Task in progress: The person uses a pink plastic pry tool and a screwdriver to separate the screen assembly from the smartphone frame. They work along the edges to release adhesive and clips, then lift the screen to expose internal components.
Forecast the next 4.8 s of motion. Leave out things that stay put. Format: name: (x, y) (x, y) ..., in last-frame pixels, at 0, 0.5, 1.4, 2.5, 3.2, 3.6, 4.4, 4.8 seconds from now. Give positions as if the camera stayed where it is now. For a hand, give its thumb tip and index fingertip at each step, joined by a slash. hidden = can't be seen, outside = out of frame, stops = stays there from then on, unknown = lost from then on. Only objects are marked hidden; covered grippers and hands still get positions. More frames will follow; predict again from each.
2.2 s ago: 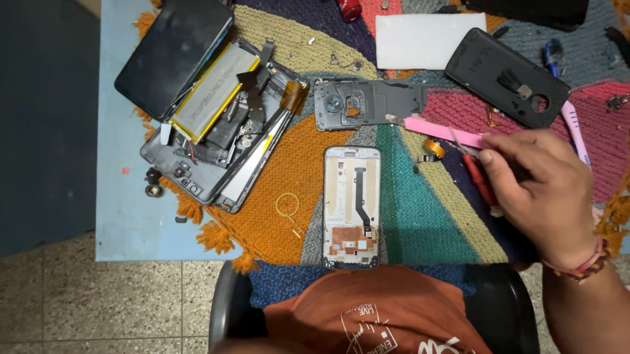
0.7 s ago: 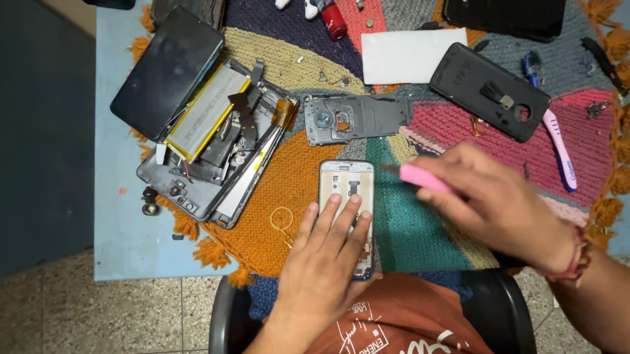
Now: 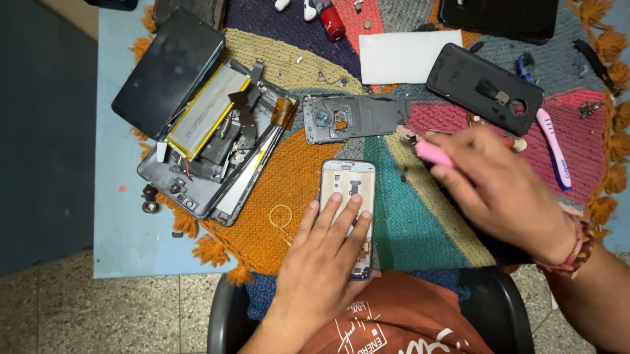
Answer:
pink pry tool: (431, 152) (393, 176) (390, 167) (394, 164) (394, 169) (394, 167) (387, 165) (384, 165)
red screwdriver: (492, 140) (479, 137) stops
right hand: (435, 175)/(429, 137) (407, 185)/(394, 166) (403, 181)/(382, 157) (407, 183)/(390, 159) (409, 188)/(392, 162) (416, 187)/(397, 162) (412, 186)/(390, 162) (410, 186)/(390, 163)

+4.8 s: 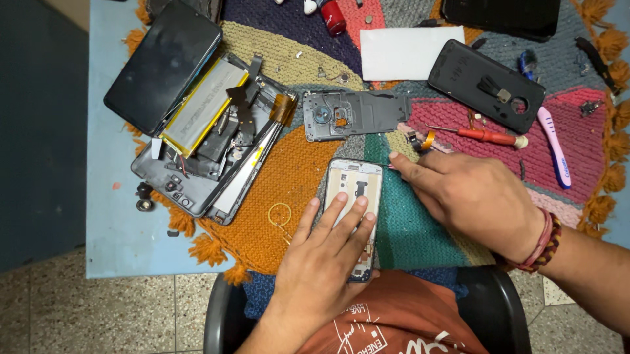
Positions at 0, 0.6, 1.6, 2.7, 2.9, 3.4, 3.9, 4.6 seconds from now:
pink pry tool: (393, 166) (393, 168) (410, 172) stops
red screwdriver: (479, 135) (479, 135) (468, 133) (439, 171) (436, 169) (417, 193) (387, 221) (423, 174)
left hand: (371, 276)/(372, 218) (360, 283)/(371, 220) (380, 285)/(374, 218) (367, 277)/(374, 224) (370, 281)/(374, 226) (371, 260)/(365, 230) (351, 231)/(349, 218) (306, 209)/(301, 188)
right hand: (413, 185)/(393, 161) (409, 185)/(395, 163) (478, 150)/(476, 123) (423, 186)/(424, 163) (417, 188)/(417, 161) (416, 207)/(415, 180) (408, 241)/(388, 214) (410, 190)/(415, 165)

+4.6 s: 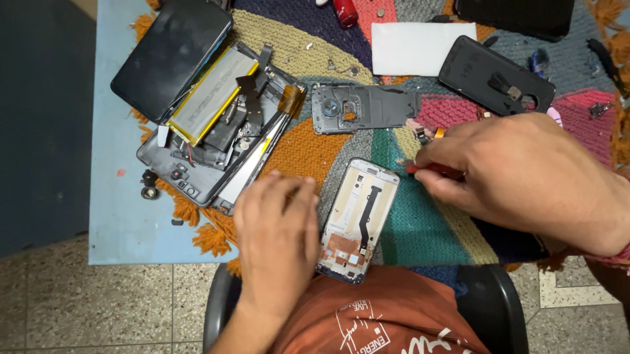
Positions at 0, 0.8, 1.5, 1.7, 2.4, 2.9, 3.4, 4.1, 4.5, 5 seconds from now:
red screwdriver: (433, 170) hidden hidden hidden (392, 168) (391, 167) (396, 167) (392, 169) (386, 165) (384, 162)
left hand: (314, 203)/(310, 182) (385, 288)/(354, 221) (379, 281)/(355, 223) (380, 281)/(355, 221) (379, 277)/(357, 219) (377, 274)/(355, 217) stops
right hand: (419, 186)/(424, 162) (416, 180)/(420, 176) (429, 188)/(426, 180) (427, 190)/(428, 184) (431, 177)/(437, 168) (412, 178)/(433, 160) (419, 182)/(414, 154) (439, 174)/(409, 159) (426, 169)/(403, 158) (409, 165)/(439, 163)

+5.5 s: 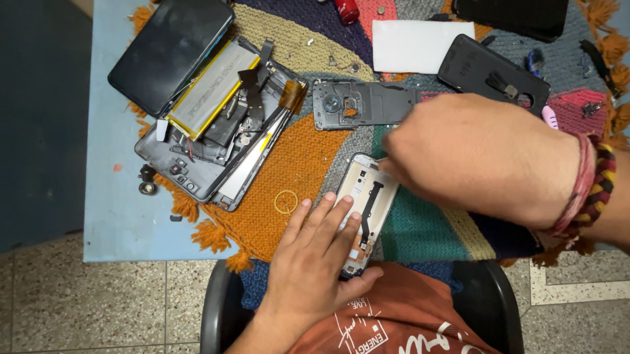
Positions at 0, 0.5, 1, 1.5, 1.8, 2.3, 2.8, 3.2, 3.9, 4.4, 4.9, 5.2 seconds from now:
red screwdriver: (381, 160) (380, 160) (383, 161) (385, 159) (385, 159) (386, 159) (407, 149) (373, 159) (350, 175) (404, 151) (414, 162) (413, 163)
left hand: (376, 270)/(355, 216) (376, 268)/(356, 215) (376, 268)/(356, 215) (377, 270)/(356, 216) (376, 269)/(356, 215) (377, 270)/(357, 215) (377, 273)/(355, 217) (357, 230)/(352, 217) (324, 188)/(313, 172) (297, 187)/(293, 169) (317, 238)/(315, 226) (333, 249)/(319, 222)
right hand: (406, 177)/(439, 169) (415, 166)/(391, 149) (424, 163)/(395, 148) (417, 166)/(422, 154) (423, 165)/(405, 146) (434, 162)/(403, 147) (415, 167)/(409, 142) (385, 175)/(384, 156) (376, 194)/(361, 170) (404, 172)/(405, 146) (418, 180)/(421, 158) (416, 180)/(417, 157)

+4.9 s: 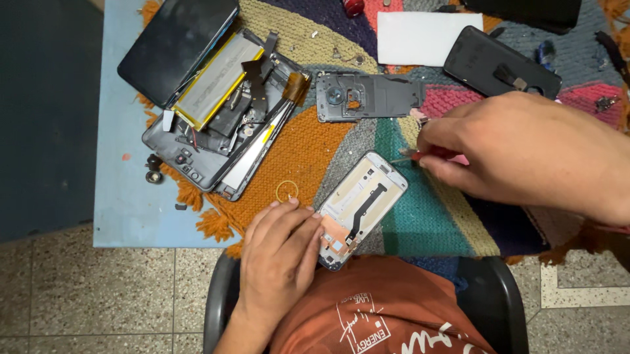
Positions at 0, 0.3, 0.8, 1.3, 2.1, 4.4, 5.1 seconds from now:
red screwdriver: (419, 156) (418, 157) (417, 164) (408, 167) (415, 166) (405, 167) (403, 168)
left hand: (319, 232)/(317, 219) (336, 243)/(321, 215) (357, 269)/(325, 212) (354, 269)/(325, 211) (354, 267)/(325, 211) stops
right hand: (423, 174)/(427, 152) (420, 175)/(423, 151) (423, 178)/(426, 158) (425, 172)/(453, 167) (424, 190)/(420, 158) (429, 180)/(417, 159) (432, 174)/(446, 161)

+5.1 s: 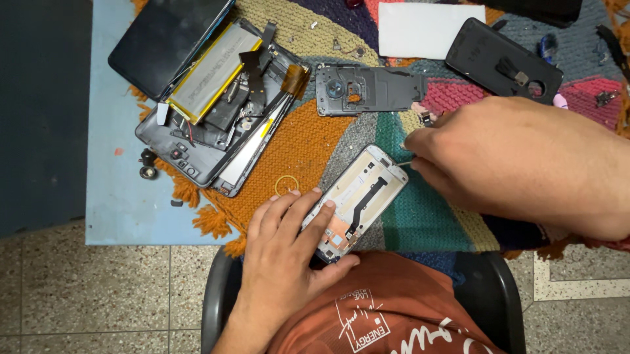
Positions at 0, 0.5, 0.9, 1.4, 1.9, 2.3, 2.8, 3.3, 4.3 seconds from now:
red screwdriver: (407, 163) (412, 162) (409, 164) (412, 162) (413, 161) (408, 161) (384, 164) (367, 175) (471, 165)
left hand: (354, 259)/(326, 205) (353, 259)/(327, 204) (353, 260)/(327, 205) (353, 260)/(326, 205) (353, 259)/(327, 204) (353, 259)/(327, 204) (342, 233)/(323, 196) (338, 185)/(335, 173) (290, 175)/(295, 153)
right hand: (436, 170)/(450, 157) (430, 184)/(443, 157) (436, 182)/(431, 161) (431, 184)/(441, 163) (423, 181)/(446, 166) (431, 174)/(430, 158) (398, 185)/(402, 164) (395, 200)/(384, 174) (468, 177)/(463, 158)

